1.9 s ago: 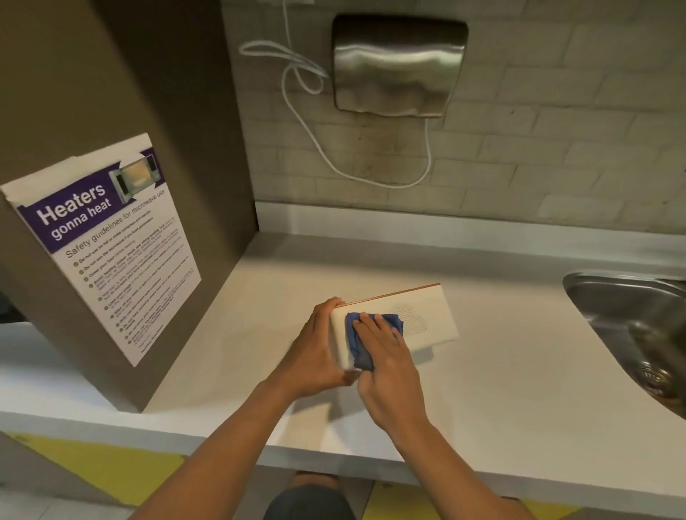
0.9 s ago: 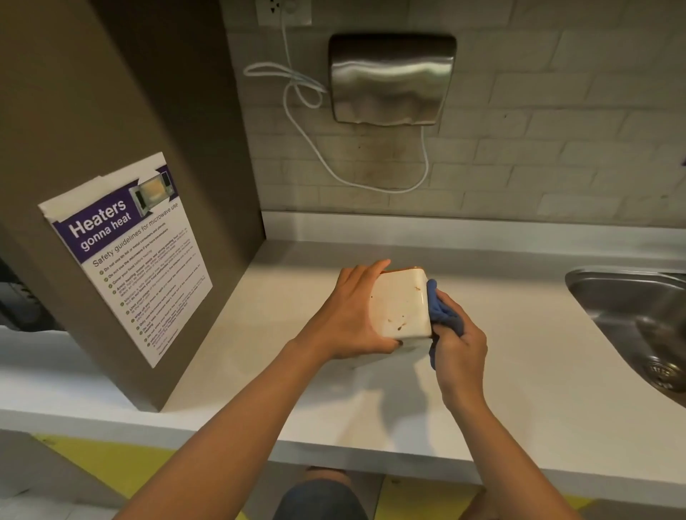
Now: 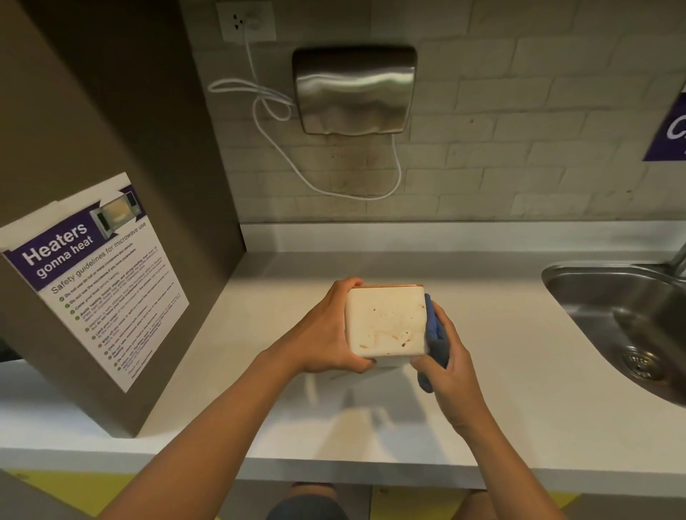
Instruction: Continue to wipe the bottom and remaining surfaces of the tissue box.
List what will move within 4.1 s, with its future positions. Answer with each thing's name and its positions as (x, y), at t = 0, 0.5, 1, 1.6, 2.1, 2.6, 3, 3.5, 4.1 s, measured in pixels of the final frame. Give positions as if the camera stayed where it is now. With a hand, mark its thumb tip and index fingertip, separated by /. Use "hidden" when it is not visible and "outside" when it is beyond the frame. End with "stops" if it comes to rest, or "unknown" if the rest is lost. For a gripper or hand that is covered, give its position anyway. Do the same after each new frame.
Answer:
white tissue box with wooden lid: (386, 323) (382, 321) (383, 317) (379, 318) (375, 319) (383, 313) (382, 308) stops
blue cleaning cloth: (435, 339) (435, 330) (421, 303) (410, 294) (403, 294) (387, 293) (387, 303) (395, 299) (404, 284)
left hand: (374, 364)/(365, 283) (375, 361)/(359, 285) (386, 357)/(369, 286) (386, 356)/(369, 287) (388, 355)/(368, 285) (387, 342)/(365, 284) stops
right hand: (416, 354)/(424, 301) (434, 337)/(422, 297) (422, 314)/(420, 279) (402, 315)/(401, 281) (397, 317)/(395, 283) (376, 321)/(370, 283) (384, 321)/(375, 287) (392, 317)/(382, 289) (408, 299)/(395, 276)

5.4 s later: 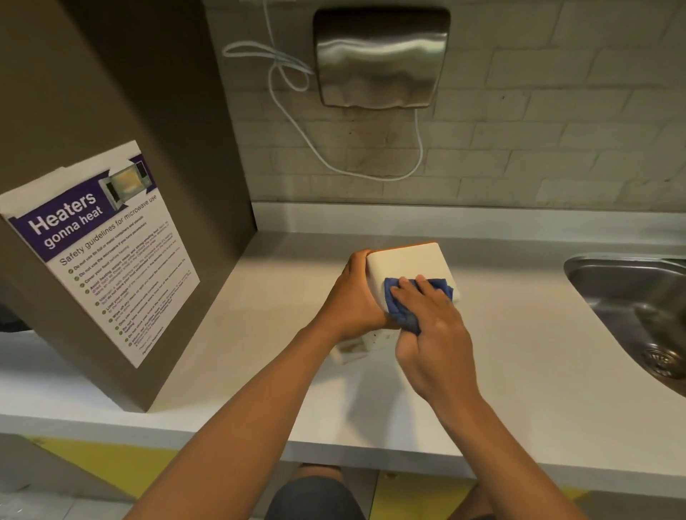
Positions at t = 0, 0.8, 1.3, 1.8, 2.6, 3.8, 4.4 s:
white tissue box with wooden lid: (404, 281) (400, 286) (401, 279) (409, 279) (415, 312) (408, 326) (412, 318)
blue cleaning cloth: (411, 300) (445, 280) (418, 292) (416, 297) (480, 271) (475, 305) (458, 331)
left hand: (408, 317)/(379, 258) (408, 313)/(375, 258) (415, 310)/(376, 258) (412, 336)/(375, 280) (413, 352)/(415, 283) (365, 363)/(365, 296) (370, 357)/(367, 293)
right hand: (418, 327)/(401, 289) (451, 297)/(437, 266) (410, 317)/(400, 279) (418, 316)/(407, 281) (480, 283)/(467, 254) (468, 322)/(477, 293) (445, 357)/(454, 314)

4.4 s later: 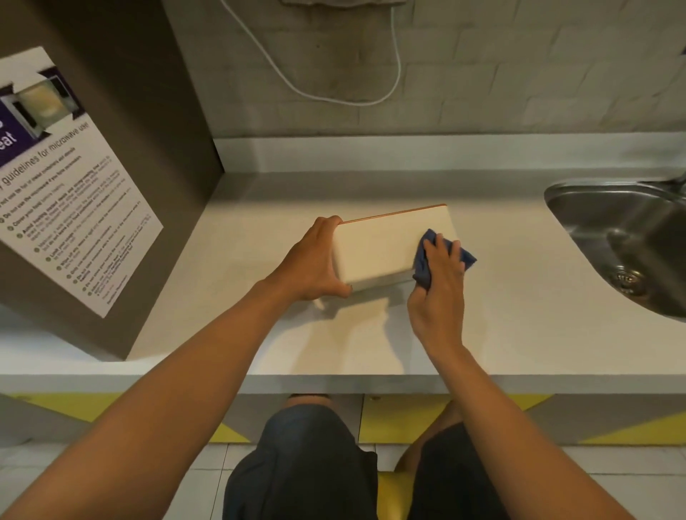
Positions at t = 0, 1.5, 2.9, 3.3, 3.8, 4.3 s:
white tissue box with wooden lid: (391, 249) (407, 251) (401, 243) stops
blue cleaning cloth: (437, 258) (365, 268) (376, 257) (371, 256) (366, 260) (385, 284)
left hand: (349, 291)/(344, 226) (368, 296)/(353, 231) (363, 296)/(348, 230) (374, 296)/(352, 232) (371, 292)/(353, 233) (368, 295)/(351, 231)
right hand: (424, 286)/(433, 242) (365, 296)/(349, 252) (381, 281)/(362, 249) (369, 280)/(352, 246) (366, 287)/(350, 256) (391, 299)/(375, 277)

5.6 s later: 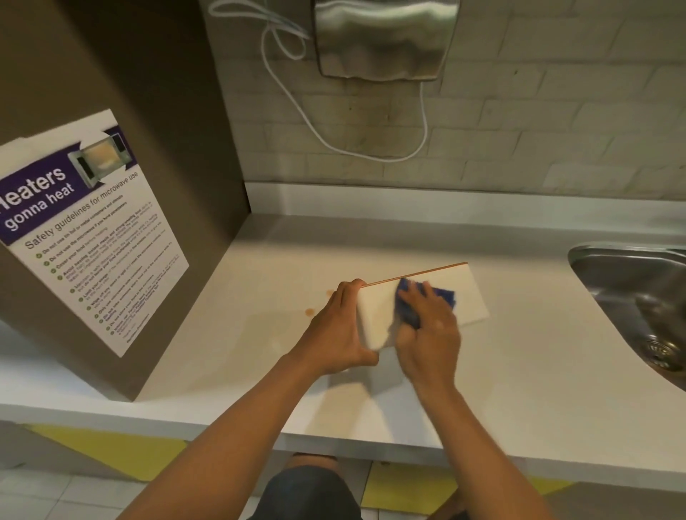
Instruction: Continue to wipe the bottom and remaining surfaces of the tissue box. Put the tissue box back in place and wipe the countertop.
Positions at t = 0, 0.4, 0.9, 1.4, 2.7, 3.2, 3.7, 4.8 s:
white tissue box with wooden lid: (420, 307) (432, 308) (424, 301) (419, 307) (356, 301) stops
blue cleaning cloth: (421, 302) (409, 328) (423, 293) (479, 277) (426, 324) (447, 321) (449, 338) (474, 337)
left hand: (384, 359)/(369, 287) (395, 355)/(379, 285) (393, 349)/(375, 282) (390, 357)/(378, 289) (330, 355)/(321, 298) (315, 322)/(317, 299) (342, 330)/(335, 298) (349, 335)/(346, 304)
right hand: (407, 328)/(403, 295) (407, 347)/(398, 314) (410, 310)/(405, 280) (486, 291)/(474, 266) (422, 306)/(418, 292) (455, 309)/(449, 294) (436, 355)/(446, 314) (465, 348)/(470, 327)

